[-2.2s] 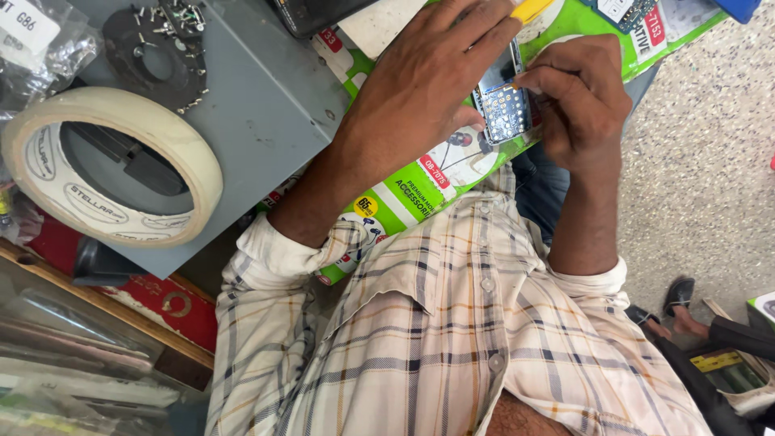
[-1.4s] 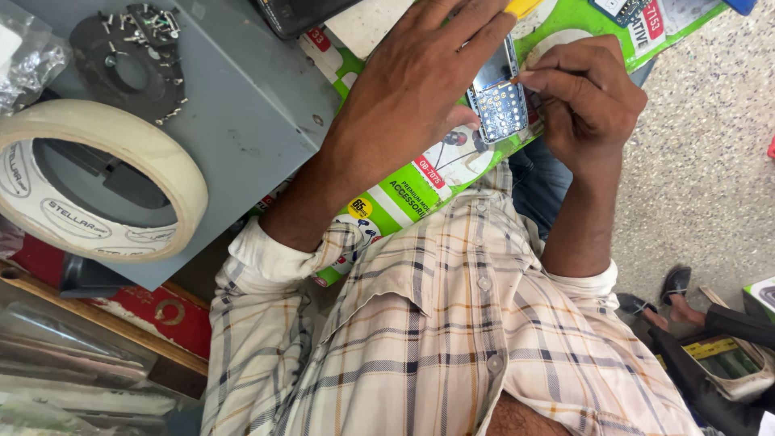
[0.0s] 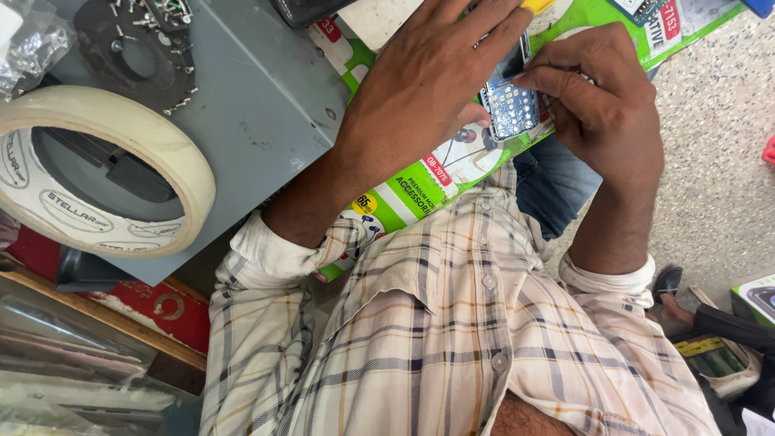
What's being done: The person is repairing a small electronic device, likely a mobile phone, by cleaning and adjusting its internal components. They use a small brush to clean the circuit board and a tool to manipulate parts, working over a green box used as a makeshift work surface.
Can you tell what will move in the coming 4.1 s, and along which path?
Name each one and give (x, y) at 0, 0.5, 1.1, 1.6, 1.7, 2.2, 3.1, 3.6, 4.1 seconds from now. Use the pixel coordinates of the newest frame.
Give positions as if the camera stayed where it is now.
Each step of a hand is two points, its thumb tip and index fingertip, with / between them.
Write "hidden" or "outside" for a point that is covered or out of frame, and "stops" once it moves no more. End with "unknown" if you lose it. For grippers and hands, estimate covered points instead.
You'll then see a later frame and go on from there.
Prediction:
small orange-tipped pick tool: (511, 82) (509, 82) (508, 85) (508, 86) (508, 87) (510, 87) (515, 89) (628, 2) outside
left hand: (479, 112)/(524, 6) (481, 109)/(525, 2) (481, 113)/(523, 8) (480, 116)/(521, 10) (480, 116)/(521, 10) (480, 117)/(524, 9) (480, 118)/(526, 7) (464, 57)/outside (462, 44)/(472, 24)
right hand: (550, 91)/(530, 81) (549, 92)/(529, 82) (547, 96)/(527, 86) (549, 94)/(527, 86) (549, 94)/(527, 86) (553, 96)/(528, 86) (562, 98)/(532, 90) outside outside

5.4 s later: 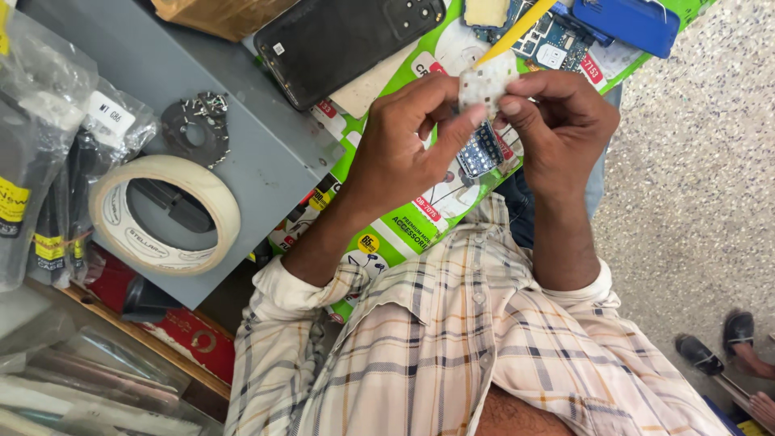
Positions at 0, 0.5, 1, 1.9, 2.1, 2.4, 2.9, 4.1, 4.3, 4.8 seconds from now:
white keypad dome sheet: (487, 85) (475, 87) (480, 76) (490, 66) (490, 69) (483, 64) (484, 66) (472, 63) stops
left hand: (478, 112)/(470, 97) (474, 104)/(473, 90) (472, 103)/(472, 87) (471, 90)/(463, 72) (469, 91)/(463, 75) (467, 87)/(460, 73) (464, 84)/(459, 72) (459, 83)/(454, 70) stops
right hand: (506, 97)/(520, 84) (484, 94)/(501, 86) (490, 98)/(497, 91) (576, 86)/(553, 103) (561, 83)/(540, 105) (541, 86)/(530, 97) (560, 88)/(540, 117) (563, 98)/(541, 90) (558, 106)/(548, 93) (590, 84)/(543, 80)

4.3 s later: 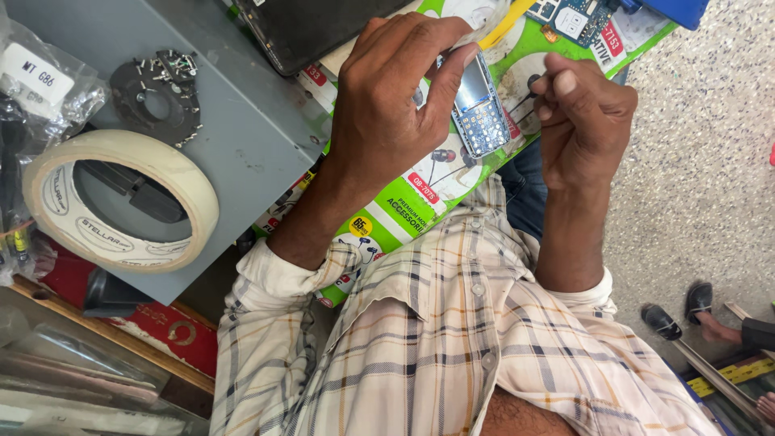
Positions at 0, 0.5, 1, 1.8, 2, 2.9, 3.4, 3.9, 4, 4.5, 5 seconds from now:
white keypad dome sheet: (487, 24) (483, 28) (481, 28) (478, 33) (476, 31) (450, 26) (440, 25) stops
left hand: (468, 48)/(464, 33) (466, 50)/(461, 37) (465, 48)/(463, 36) (464, 49)/(461, 38) (461, 47)/(458, 35) (440, 42)/(435, 28) (434, 38)/(426, 26) unknown
right hand: (569, 77)/(558, 62) (607, 53)/(553, 47) (574, 61)/(554, 48) (557, 68)/(547, 54) (549, 76)/(545, 64) (497, 118)/(500, 114) (485, 115)/(484, 105) (486, 115)/(483, 105) (488, 115)/(483, 107) (516, 98)/(516, 91) (560, 65)/(562, 49)

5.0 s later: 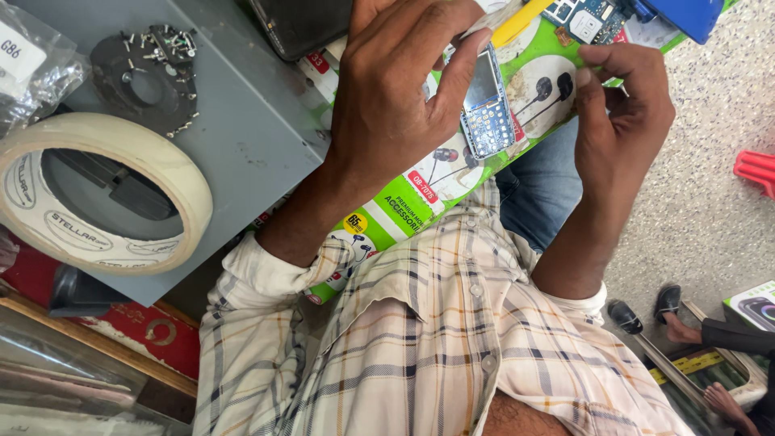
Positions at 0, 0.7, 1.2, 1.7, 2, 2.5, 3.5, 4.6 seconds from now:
small orange-tipped pick tool: (564, 38) (537, 67) (519, 87) (497, 102) (489, 108) (490, 110) stops
white keypad dome sheet: (493, 18) (509, 24) (525, 24) (528, 27) (522, 24) (518, 27) (511, 30) (506, 33)
left hand: (479, 34)/(475, 23) (499, 43)/(493, 29) (508, 47)/(503, 33) (511, 49)/(506, 35) (510, 46)/(505, 32) (502, 48)/(505, 31) (503, 46)/(503, 32) (498, 47)/(500, 27)
right hand: (580, 67)/(587, 52) (597, 34)/(598, 42) (533, 93)/(545, 82) (511, 104)/(527, 96) (507, 107)/(520, 101) (505, 107)/(516, 102) (506, 110)/(514, 103) (508, 113)/(512, 106)

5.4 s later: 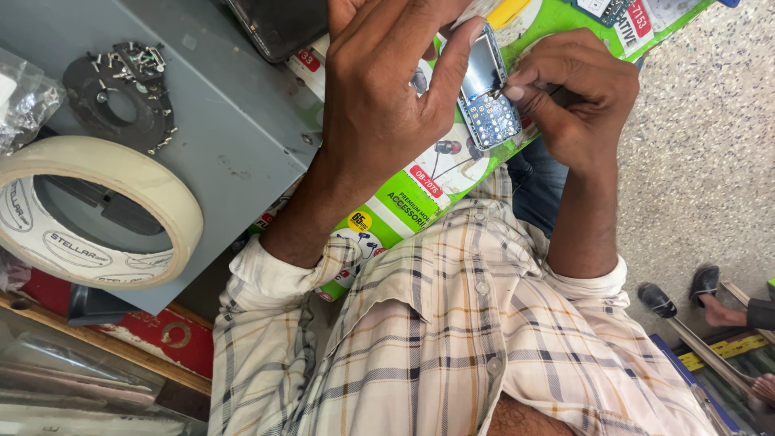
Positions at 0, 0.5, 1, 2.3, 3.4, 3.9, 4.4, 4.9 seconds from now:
small orange-tipped pick tool: (499, 92) (565, 75) (538, 126) (517, 124) (495, 119) stops
right hand: (513, 89)/(519, 81) (581, 57)/(592, 39) (547, 125)/(566, 122) (519, 124)/(531, 127) (498, 124)/(551, 142) stops

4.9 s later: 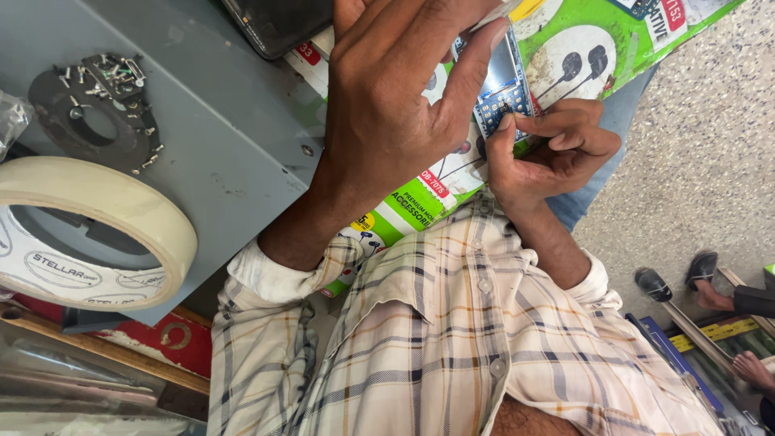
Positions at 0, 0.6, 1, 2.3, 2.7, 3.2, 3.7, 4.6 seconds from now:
small orange-tipped pick tool: (505, 111) (505, 112) (508, 111) (510, 111) (531, 112) (526, 99) (541, 84) (522, 89)
white keypad dome sheet: (498, 11) (495, 13) (495, 13) (498, 13) (496, 13) (497, 22) (497, 31) (498, 38)
left hand: (494, 26)/outside (492, 26)/outside (488, 28)/outside (491, 26)/outside (488, 28)/outside (494, 32)/(500, 4) (496, 40)/(497, 21) (493, 49)/(503, 33)
right hand: (507, 117)/(565, 137) (506, 117)/(564, 137) (507, 117)/(565, 137) (512, 116)/(541, 139) (533, 113)/(563, 145) (530, 94)/(582, 111) (547, 79)/(550, 77) (531, 92)/(542, 80)

